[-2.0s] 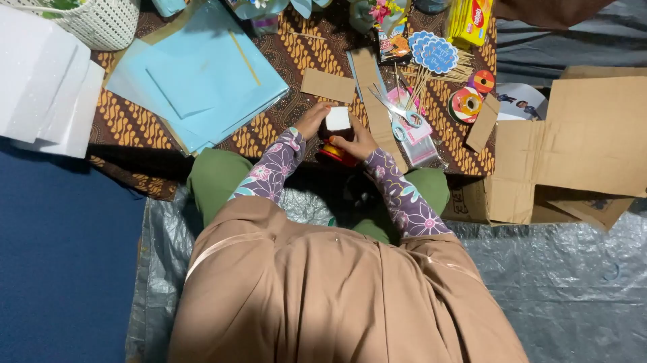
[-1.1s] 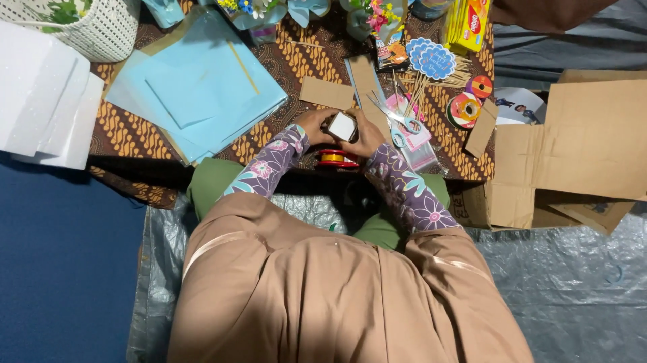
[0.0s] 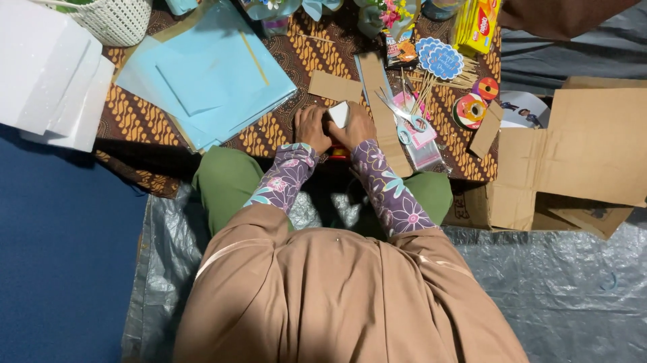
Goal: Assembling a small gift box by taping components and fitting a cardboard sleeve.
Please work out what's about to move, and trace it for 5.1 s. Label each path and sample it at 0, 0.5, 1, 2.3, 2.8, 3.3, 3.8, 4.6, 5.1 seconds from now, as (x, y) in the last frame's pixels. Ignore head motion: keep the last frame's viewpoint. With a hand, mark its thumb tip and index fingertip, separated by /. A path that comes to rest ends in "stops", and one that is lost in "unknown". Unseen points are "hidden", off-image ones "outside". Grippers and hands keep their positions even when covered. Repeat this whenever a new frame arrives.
white foam block in cardboard sleeve: (339, 117) (352, 120) (366, 131) (374, 152) (373, 156) (374, 157) (353, 123) (342, 109) (339, 106)
left hand: (328, 128)/(325, 112) (344, 135)/(339, 121) (357, 154)/(359, 110) (366, 177)/(367, 118) (370, 192)/(368, 131) (372, 179)/(362, 135) (342, 117)/(346, 126) (343, 127)/(328, 96) (334, 124)/(326, 95)
right hand: (328, 125)/(350, 104) (349, 134)/(355, 103) (363, 149)/(365, 108) (375, 165)/(378, 133) (371, 169)/(376, 140) (373, 177)/(379, 146) (418, 134)/(389, 118) (352, 126)/(367, 90) (342, 119)/(344, 91)

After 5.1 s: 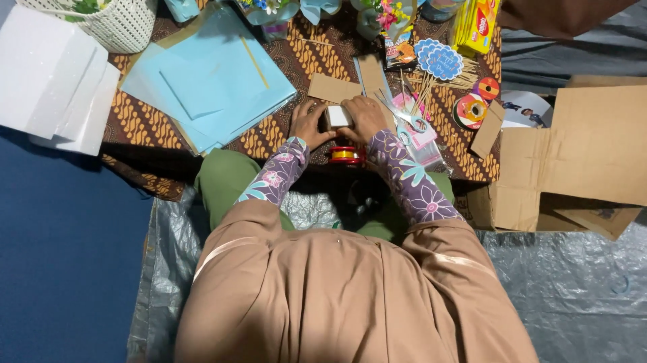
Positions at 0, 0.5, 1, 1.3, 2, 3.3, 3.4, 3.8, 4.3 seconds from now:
white foam block in cardboard sleeve: (338, 118) (340, 120) (335, 109) (336, 111) (340, 117) (347, 128) (347, 127) (354, 132) (359, 140)
scissors with light blue handles: (401, 116) (401, 116) (398, 118) (398, 114) (395, 118) (391, 155) (392, 154) (394, 153) (404, 155)
left hand: (334, 135)/(325, 107) (337, 138)/(329, 109) (336, 127)/(321, 102) (342, 130)/(326, 104) (343, 136)/(324, 105) (343, 146)/(337, 115) (343, 146)/(337, 115) (348, 150)/(343, 120) (356, 157)/(350, 125)
right hand: (341, 130)/(343, 104) (348, 136)/(356, 94) (406, 132)/(411, 123) (405, 135)/(414, 127) (400, 134)/(412, 128) (398, 182)/(410, 177) (398, 183)/(410, 177) (399, 182)/(414, 175) (413, 184)/(421, 176)

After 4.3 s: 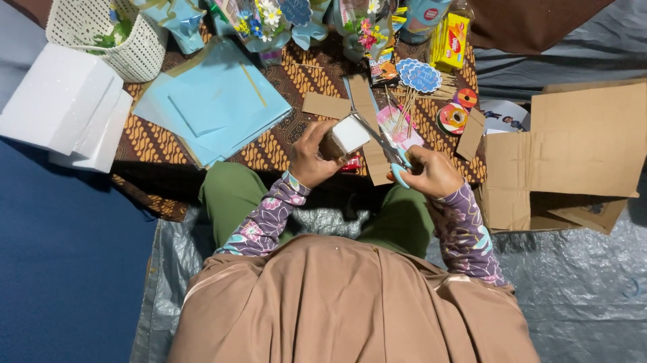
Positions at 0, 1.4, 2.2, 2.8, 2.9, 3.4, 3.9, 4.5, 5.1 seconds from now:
white foam block in cardboard sleeve: (347, 137) (358, 138) (362, 149) (368, 160) (368, 160) (370, 164) (373, 172) (378, 178) (376, 168)
scissors with light blue handles: (389, 149) (419, 150) (418, 157) (415, 159) (416, 159) (414, 160) (408, 161) (405, 163) (406, 153)
left hand: (346, 154)/(338, 122) (350, 164)/(355, 123) (350, 171)/(363, 131) (352, 178)/(371, 139) (352, 176)/(370, 138) (356, 182)/(373, 150) (359, 187)/(375, 159) (363, 188)/(380, 165) (362, 180)/(380, 159)
right hand: (400, 176)/(407, 169) (424, 174)/(424, 159) (436, 179)/(437, 172) (436, 179)/(436, 167) (434, 178)/(436, 166) (432, 179)/(434, 168) (429, 181)/(430, 166) (418, 194)/(425, 166) (422, 172)/(428, 167)

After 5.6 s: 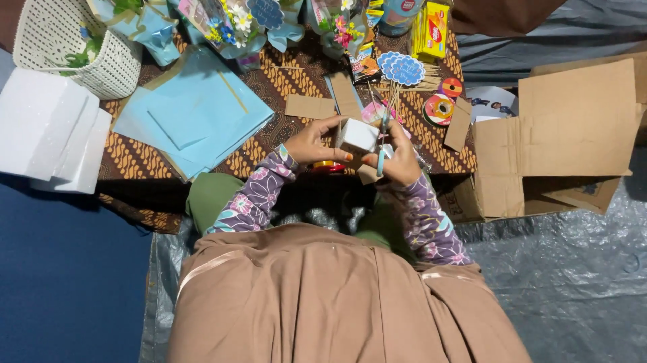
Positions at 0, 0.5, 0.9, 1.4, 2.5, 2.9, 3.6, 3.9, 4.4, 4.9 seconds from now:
white foam block in cardboard sleeve: (357, 139) (353, 137) (332, 135) (335, 144) (330, 158) (332, 158) (337, 165) (341, 168) (345, 164) (337, 150)
scissors with light blue handles: (383, 139) (385, 145) (376, 146) (371, 162) (374, 162) (376, 164) (374, 163) (374, 161) (379, 162) (389, 155)
left hand: (347, 161)/(357, 122) (355, 150)/(349, 109) (316, 125)/(328, 113) (321, 134)/(329, 121) (317, 137)/(334, 140) (319, 138)/(336, 144) (326, 145)/(340, 150) (332, 146)/(344, 151) (334, 142)/(347, 149) (341, 138)/(344, 129)
right hand: (358, 163)/(372, 124) (353, 154)/(368, 131) (348, 170)/(362, 147) (360, 185)/(385, 186) (371, 189)/(396, 180) (373, 185)/(398, 183) (372, 184)/(396, 179) (371, 185)/(395, 177) (376, 179)/(399, 179) (398, 179)/(410, 162)

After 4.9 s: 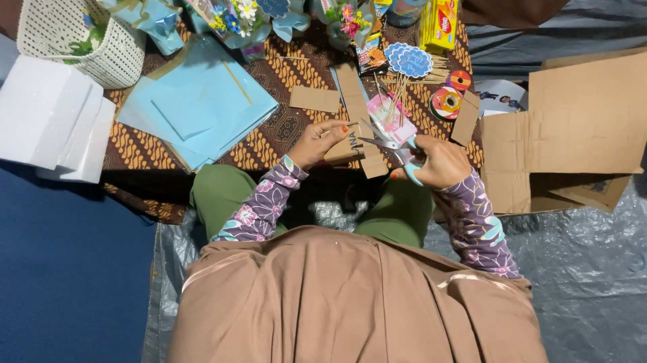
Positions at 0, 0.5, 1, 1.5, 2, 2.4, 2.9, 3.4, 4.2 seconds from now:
white foam block in cardboard sleeve: (343, 144) (342, 148) (340, 149) (332, 142) (325, 142) (340, 143) (344, 149) (344, 145) (334, 127)
scissors with light blue handles: (396, 149) (392, 141) (391, 141) (387, 125) (366, 127) stops
left hand: (347, 132)/(350, 123) (350, 140)/(353, 132) (349, 140)/(353, 132) (326, 130)/(331, 119) (307, 128)/(316, 125) (326, 130)/(331, 126) (336, 156)/(343, 130) (335, 166)/(336, 129) (329, 150)/(317, 117)
right hand: (405, 174)/(417, 157) (409, 159)/(428, 146) (416, 155)/(425, 146) (380, 144)/(401, 135) (384, 121)/(392, 119) (336, 164)/(335, 117) (348, 167)/(349, 129) (340, 163)/(343, 126) (337, 148)/(354, 108)

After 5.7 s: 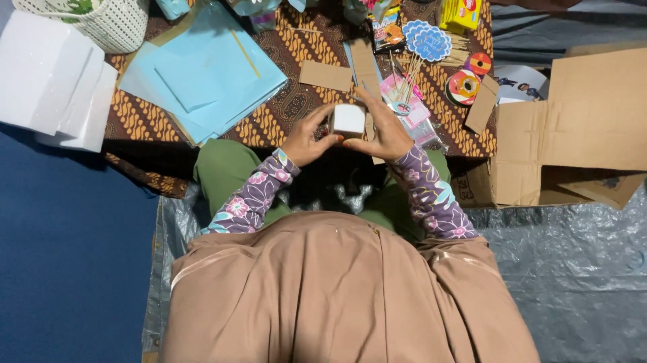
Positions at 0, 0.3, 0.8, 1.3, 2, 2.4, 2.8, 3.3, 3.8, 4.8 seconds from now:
white foam block in cardboard sleeve: (348, 121) (306, 105) (319, 124) (340, 103) (353, 107) (357, 112) (358, 112) (360, 114) (361, 116) (370, 109)
red tape dispenser: (346, 143) (346, 143) (346, 143) (344, 139) (344, 149) (343, 152) (345, 153) (345, 154) stops
left hand: (338, 138)/(336, 107) (303, 116)/(293, 92) (314, 135)/(307, 114) (341, 117)/(324, 95) (350, 120)/(336, 97) (350, 124)/(344, 98) (352, 123)/(345, 98) (351, 126)/(348, 100) (352, 130)/(348, 103) (352, 122)/(357, 95)
right hand: (346, 143)/(356, 89) (399, 127)/(411, 100) (365, 157)/(366, 135) (344, 148)/(355, 135) (348, 148)/(352, 151) (352, 155)/(356, 158) (366, 166)/(365, 169) (356, 167)/(362, 174) (357, 175)/(366, 183) (383, 116)/(383, 123)

